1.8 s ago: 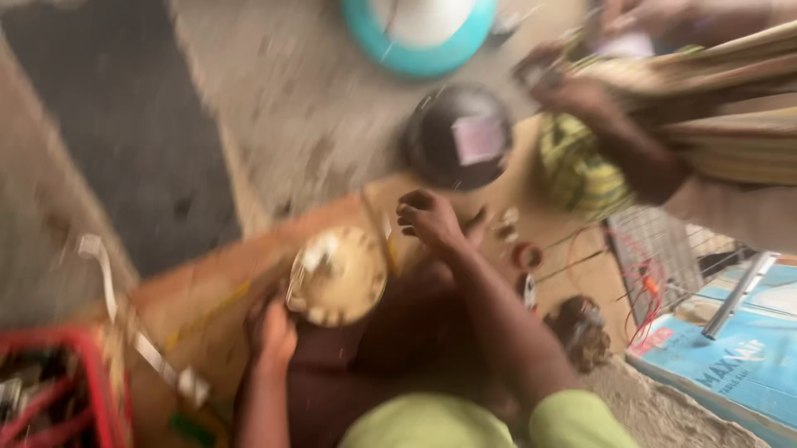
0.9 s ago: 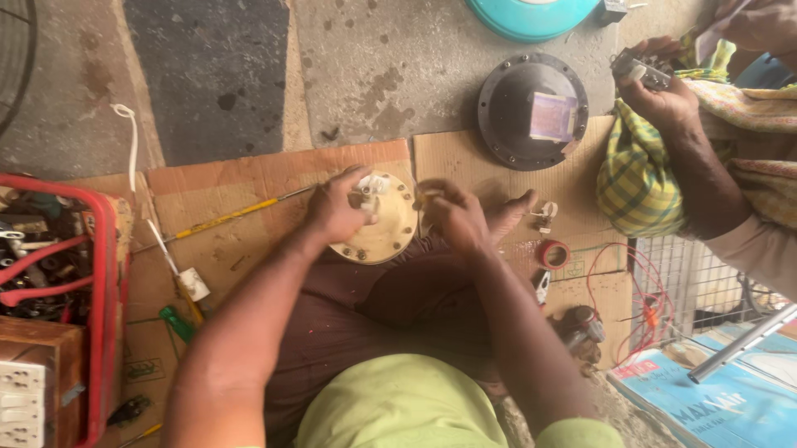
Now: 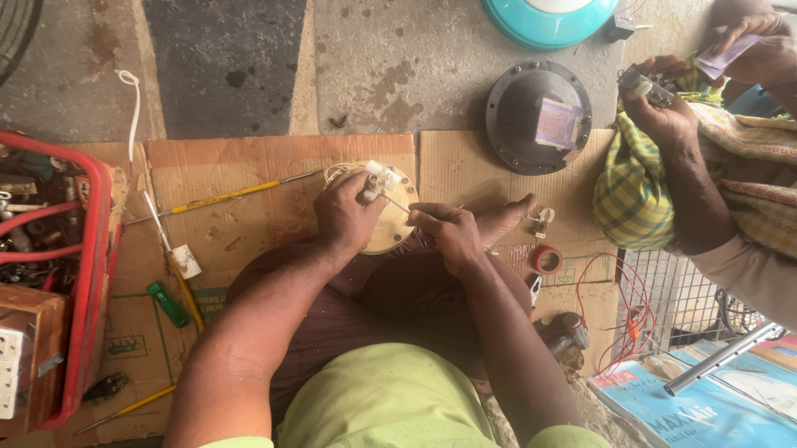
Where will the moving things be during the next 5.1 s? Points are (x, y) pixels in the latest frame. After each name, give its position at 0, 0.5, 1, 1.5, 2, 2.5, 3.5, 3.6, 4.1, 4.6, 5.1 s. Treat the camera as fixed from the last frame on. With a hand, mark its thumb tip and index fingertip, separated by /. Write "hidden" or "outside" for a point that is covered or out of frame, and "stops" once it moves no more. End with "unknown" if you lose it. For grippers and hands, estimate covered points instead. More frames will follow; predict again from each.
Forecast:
white capacitor with connector and wires: (379, 177) (381, 177) (381, 178) (367, 180) (360, 177) (363, 176) (367, 177) (370, 177) (369, 178) (375, 189) (201, 235)
small yellow screwdriver: (406, 210) (409, 215) (412, 205) (396, 213) (398, 208) (390, 208) (394, 210) (403, 209) (402, 217) (422, 219) (469, 179)
left hand: (382, 197)/(369, 172) (382, 196)/(370, 172) (384, 200)/(367, 175) (369, 197)/(352, 169) (359, 196)/(340, 186) (361, 196)/(344, 197) (366, 199)/(349, 199) (368, 198)/(351, 197) (367, 198)/(349, 198) (365, 213)/(345, 198) (218, 238)/(204, 247)
right hand: (415, 216)/(411, 208) (420, 211)/(409, 218) (407, 219)/(408, 213) (396, 208)/(393, 223) (388, 209)/(396, 199) (391, 208)/(390, 225) (394, 210)/(390, 225) (394, 217)/(397, 212) (398, 208)/(389, 223) (420, 218)/(409, 220) (461, 195)/(459, 174)

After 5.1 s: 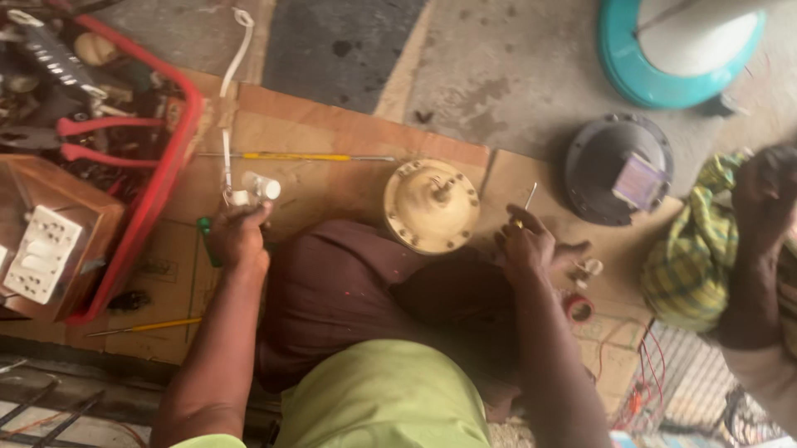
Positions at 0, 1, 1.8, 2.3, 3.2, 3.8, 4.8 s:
cream round fan motor: (431, 207) (436, 209) (422, 202) (420, 200) (425, 205) (428, 204) (423, 158)
white capacitor with connector and wires: (258, 188) (218, 177) stops
small yellow screwdriver: (524, 210) hidden (515, 197) stops
left hand: (271, 195)/(255, 199) (449, 168)/(441, 188) (426, 202)/(430, 195) (422, 207)/(431, 203) (356, 185)/(357, 178) (368, 183)/(367, 174) (422, 143)/(409, 118)
right hand: (509, 223)/(513, 202) (455, 189)/(453, 180) (432, 173)/(432, 157) (431, 179)/(428, 165) (425, 181)/(447, 179) (447, 191)/(441, 179) (464, 183)/(470, 172)

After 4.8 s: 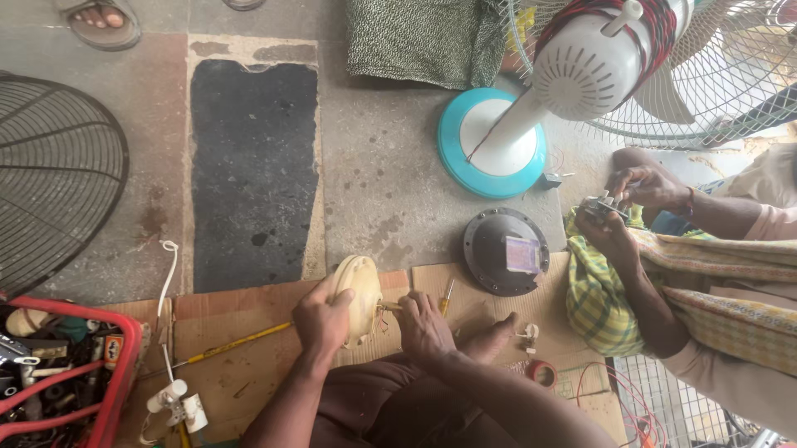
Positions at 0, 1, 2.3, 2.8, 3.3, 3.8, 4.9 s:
cream round fan motor: (356, 300) (371, 290) (346, 324) (355, 311) (349, 315) stops
white capacitor with connector and wires: (167, 397) (167, 397) (167, 397) (167, 397) (167, 397) (171, 388) (232, 342)
left hand: (350, 290)/(333, 273) (365, 282)/(350, 260) (316, 326)/(315, 312) (334, 315)/(337, 305) (219, 364)/(218, 366) (183, 383)/(170, 385) (233, 356)/(229, 339)
right hand: (396, 310)/(397, 299) (394, 299)/(392, 325) (391, 324)/(379, 333) (404, 315)/(391, 318) (407, 324)/(401, 318) (416, 319)/(413, 313) (424, 311)/(426, 306)

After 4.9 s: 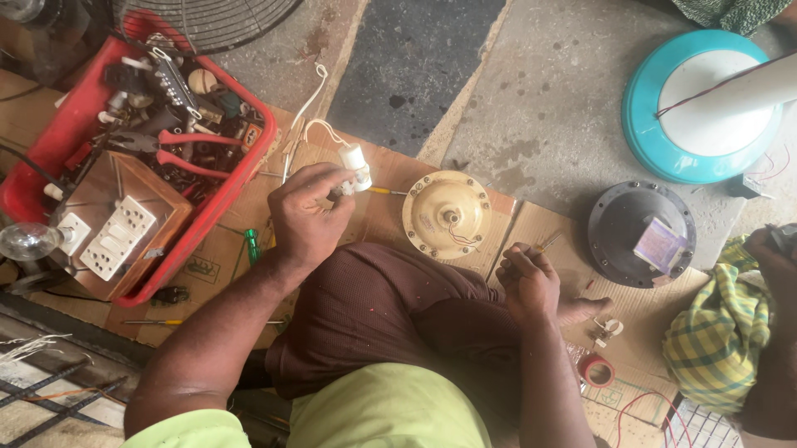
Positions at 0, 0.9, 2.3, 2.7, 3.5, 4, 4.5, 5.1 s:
white capacitor with connector and wires: (355, 168) (465, 269) (463, 257) (463, 250) (470, 253) (468, 256) (462, 276) (469, 264)
left hand: (344, 187)/(349, 169) (456, 259)/(459, 259) (449, 246)/(461, 250) (458, 269)/(455, 251) (450, 275)/(458, 271) (467, 279)/(464, 268) (446, 285)/(446, 280) (459, 273)/(455, 272)
right hand: (513, 252)/(517, 249) (458, 283)/(454, 253) (474, 265)/(470, 255) (516, 259)/(512, 255) (483, 262)/(464, 253) (471, 263)/(457, 253) (466, 288)/(449, 270) (472, 279)/(457, 270)

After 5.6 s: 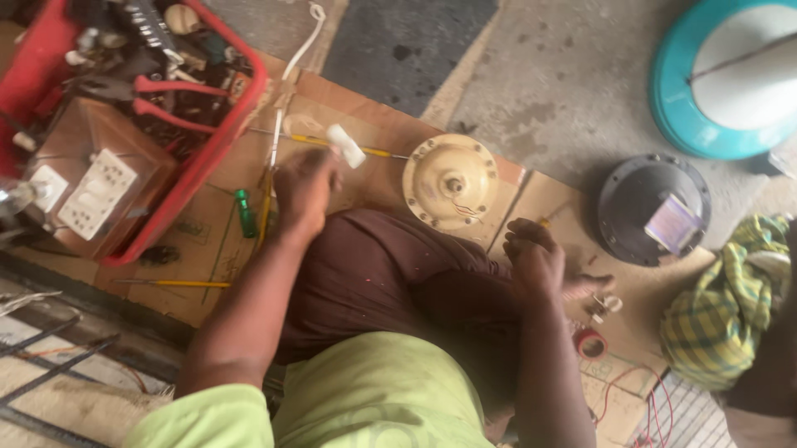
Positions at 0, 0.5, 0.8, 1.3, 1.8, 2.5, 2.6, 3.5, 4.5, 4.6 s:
white capacitor with connector and wires: (345, 146) (275, 109) stops
long yellow screwdriver shaft: (326, 142) (326, 142) (326, 142) (326, 142) (326, 142) (326, 142) (326, 142) (331, 150) (466, 204) (524, 228)
left hand: (335, 148)/(336, 166) (447, 240)/(453, 247) (454, 269)/(451, 271) (291, 186)/(292, 183) (249, 172)/(244, 173) (266, 245)/(254, 247) (280, 245)/(264, 247) (352, 143)/(351, 149) (259, 189)/(244, 190) (260, 199)/(244, 201)
right hand: (514, 237)/(514, 221) (481, 249)/(479, 238) (453, 280)/(460, 257) (493, 253)/(496, 245) (514, 230)/(519, 231) (528, 232)/(536, 225) (526, 233)/(532, 226) (511, 242)/(512, 237) (546, 224)/(531, 215) (623, 241)/(616, 222)

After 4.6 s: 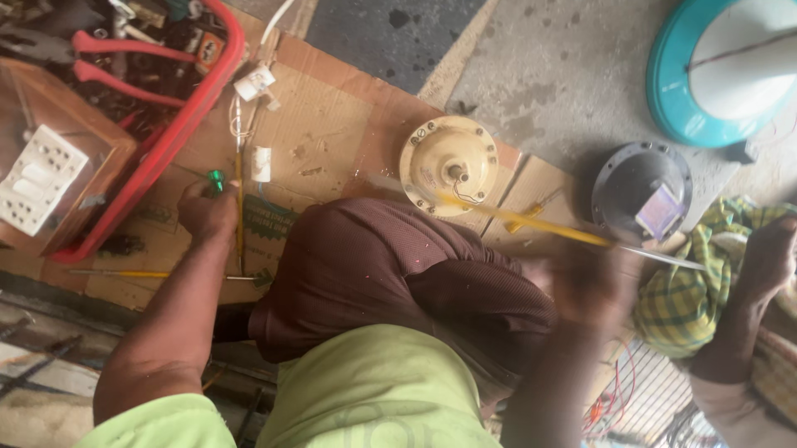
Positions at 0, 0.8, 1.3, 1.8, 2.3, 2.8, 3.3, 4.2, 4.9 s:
long yellow screwdriver shaft: (533, 223) (530, 213) (541, 223) (506, 223) (581, 197) (593, 222) (628, 211) (591, 191) (596, 192)
green screwdriver handle: (214, 184) (339, 196) (344, 193) (390, 220) (503, 303) (684, 318) outside (725, 227) (738, 229)
left hand: (234, 178)/(214, 179) (347, 206)/(350, 180) (350, 201)/(355, 177) (392, 228)/(400, 201) (394, 243)/(391, 239) (406, 160)/(407, 161) (400, 156)/(398, 150) (400, 162)/(399, 156) (400, 162)/(397, 156)
right hand: (623, 234)/(617, 215) (588, 220)/(591, 217) (597, 228)/(597, 227) (547, 221)/(554, 217) (518, 254)/(529, 221) (645, 311)/(673, 292) (775, 278)/outside (675, 228)/(767, 218) (685, 221)/(785, 214)

